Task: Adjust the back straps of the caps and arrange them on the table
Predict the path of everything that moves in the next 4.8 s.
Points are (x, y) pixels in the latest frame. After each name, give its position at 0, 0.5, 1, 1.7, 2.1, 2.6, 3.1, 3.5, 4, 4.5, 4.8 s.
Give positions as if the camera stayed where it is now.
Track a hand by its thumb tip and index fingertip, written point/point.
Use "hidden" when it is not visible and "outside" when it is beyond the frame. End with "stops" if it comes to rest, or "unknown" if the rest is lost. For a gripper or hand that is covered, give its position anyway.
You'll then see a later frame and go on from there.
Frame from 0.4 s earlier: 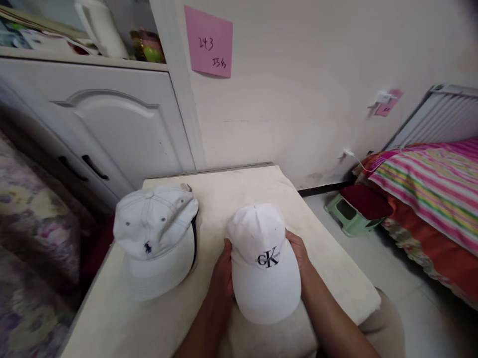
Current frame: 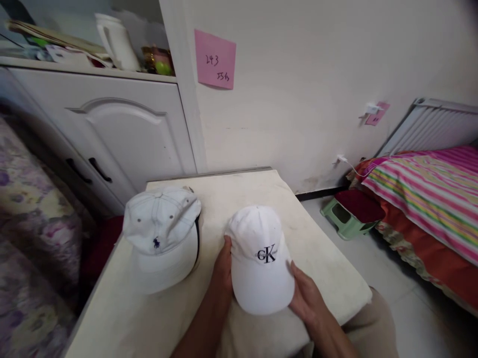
white CK logo cap: (260, 257) (263, 255) (275, 183) (276, 189) stops
left hand: (234, 235)/(250, 234) (232, 235)/(251, 233) (229, 233)/(240, 238) (239, 233)/(244, 239) (239, 232)/(243, 239) (240, 233)/(242, 238) (237, 237)/(240, 247) (223, 269)/(225, 274) (186, 309)/(174, 298) (183, 308)/(173, 297) (164, 299)/(159, 294)
right hand: (288, 261)/(275, 257) (287, 287)/(283, 269) (288, 204)/(289, 192) (290, 204)/(291, 198) (292, 205)/(291, 204) (292, 209)/(297, 207) (255, 247)/(254, 249) (253, 253)/(252, 254) stops

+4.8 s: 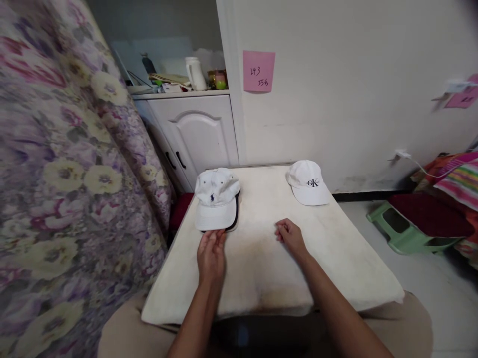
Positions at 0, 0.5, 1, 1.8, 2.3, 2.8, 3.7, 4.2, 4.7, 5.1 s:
pale blue polo cap: (217, 197) (213, 184) (266, 201) (283, 236) (281, 236) (282, 226) (283, 295) (289, 303) (288, 306) (294, 302)
left hand: (215, 232)/(213, 229) (207, 203)/(203, 191) (261, 227)/(255, 214) (262, 217)/(264, 214) (255, 215)/(257, 212) (248, 207)/(248, 216) (261, 269)/(257, 269) (261, 273)/(253, 277) (268, 284)/(264, 286) (272, 277)/(268, 284)
right hand: (278, 226)/(277, 227) (277, 226)/(276, 227) (294, 213)/(285, 212) (303, 218)/(293, 217) (313, 208)/(295, 210) (321, 208)/(313, 207) (312, 287)/(318, 289) (327, 294)/(316, 285) (322, 286)/(316, 280) (321, 269)/(321, 273)

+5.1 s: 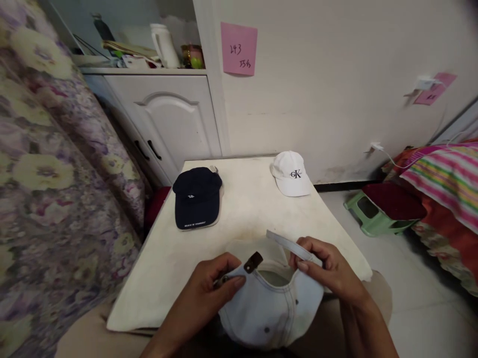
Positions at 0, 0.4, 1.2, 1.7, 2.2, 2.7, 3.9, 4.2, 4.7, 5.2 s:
pale blue polo cap: (270, 298) (272, 302) (261, 314) (259, 317) (255, 317) (247, 316) (244, 316) (244, 316) (247, 318) (248, 316)
left hand: (247, 277)/(244, 284) (250, 273)/(247, 279) (263, 279)/(256, 279) (265, 283)/(260, 288) (238, 279)/(242, 280) (235, 291)/(241, 288) (239, 285)/(242, 283) (240, 282)/(241, 281) (244, 280)/(240, 276) (246, 280)/(244, 279)
right hand: (297, 263)/(298, 267) (293, 264)/(296, 265) (268, 280)/(269, 271) (261, 279)/(264, 274) (289, 239)/(275, 241) (261, 270)/(258, 278) (249, 286)/(252, 297) (251, 286)/(251, 297) (250, 285)/(253, 294) (252, 283)/(260, 294)

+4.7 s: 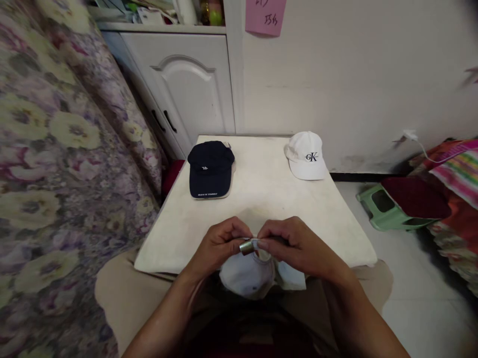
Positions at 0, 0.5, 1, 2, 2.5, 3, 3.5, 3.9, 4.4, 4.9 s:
pale blue polo cap: (252, 271) (254, 271) (255, 272) (258, 273) (258, 273) (257, 275) (256, 276) (256, 281) stops
left hand: (252, 241)/(248, 238) (254, 242)/(252, 242) (257, 245)/(251, 244) (259, 246)/(250, 242) (259, 250)/(254, 246) (262, 250)/(255, 246) (255, 237)/(261, 247) (265, 256)/(262, 262) (267, 257)/(261, 265) (268, 259)/(261, 268)
right hand: (258, 245)/(259, 254) (260, 245)/(266, 255) (261, 248)/(267, 254) (265, 242)/(267, 244) (266, 245)/(270, 247) (267, 247)/(270, 254) (267, 250)/(275, 257) (267, 252)/(273, 260) (268, 257)/(273, 263) (270, 261)/(275, 266)

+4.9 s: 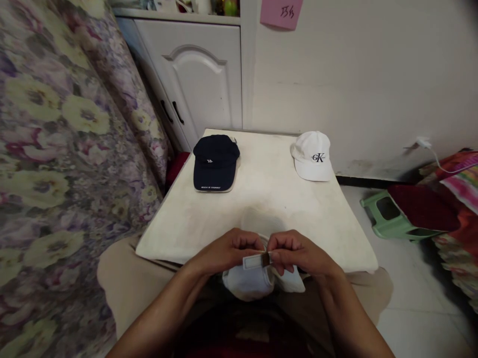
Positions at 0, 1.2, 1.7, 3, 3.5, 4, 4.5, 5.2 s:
right hand: (269, 258)/(274, 263) (269, 258)/(270, 265) (270, 257)/(274, 264) (272, 258)/(276, 263) (270, 258)/(277, 264) (267, 264)/(274, 259) (268, 265)/(270, 260) (277, 267)/(272, 261)

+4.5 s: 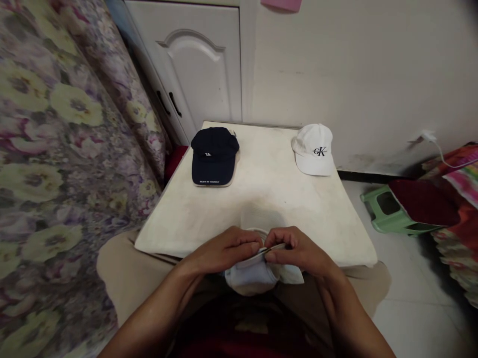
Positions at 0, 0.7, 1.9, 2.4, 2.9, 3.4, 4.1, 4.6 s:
pale blue polo cap: (255, 273) (253, 271) (274, 271) (282, 277) (277, 281) (269, 277) (266, 282) (267, 282)
left hand: (264, 248)/(257, 265) (262, 252)/(254, 255) (275, 258)/(270, 261) (276, 270)/(278, 251) (263, 268)/(263, 257) (260, 267)/(267, 238) (257, 265)/(263, 248) (258, 266)/(263, 253)
right hand: (266, 260)/(268, 255) (276, 263)/(270, 256) (286, 252)/(290, 255) (282, 262)/(283, 260) (280, 259)/(283, 262) (274, 260)/(277, 248) (265, 269)/(270, 258) (269, 266)/(274, 263)

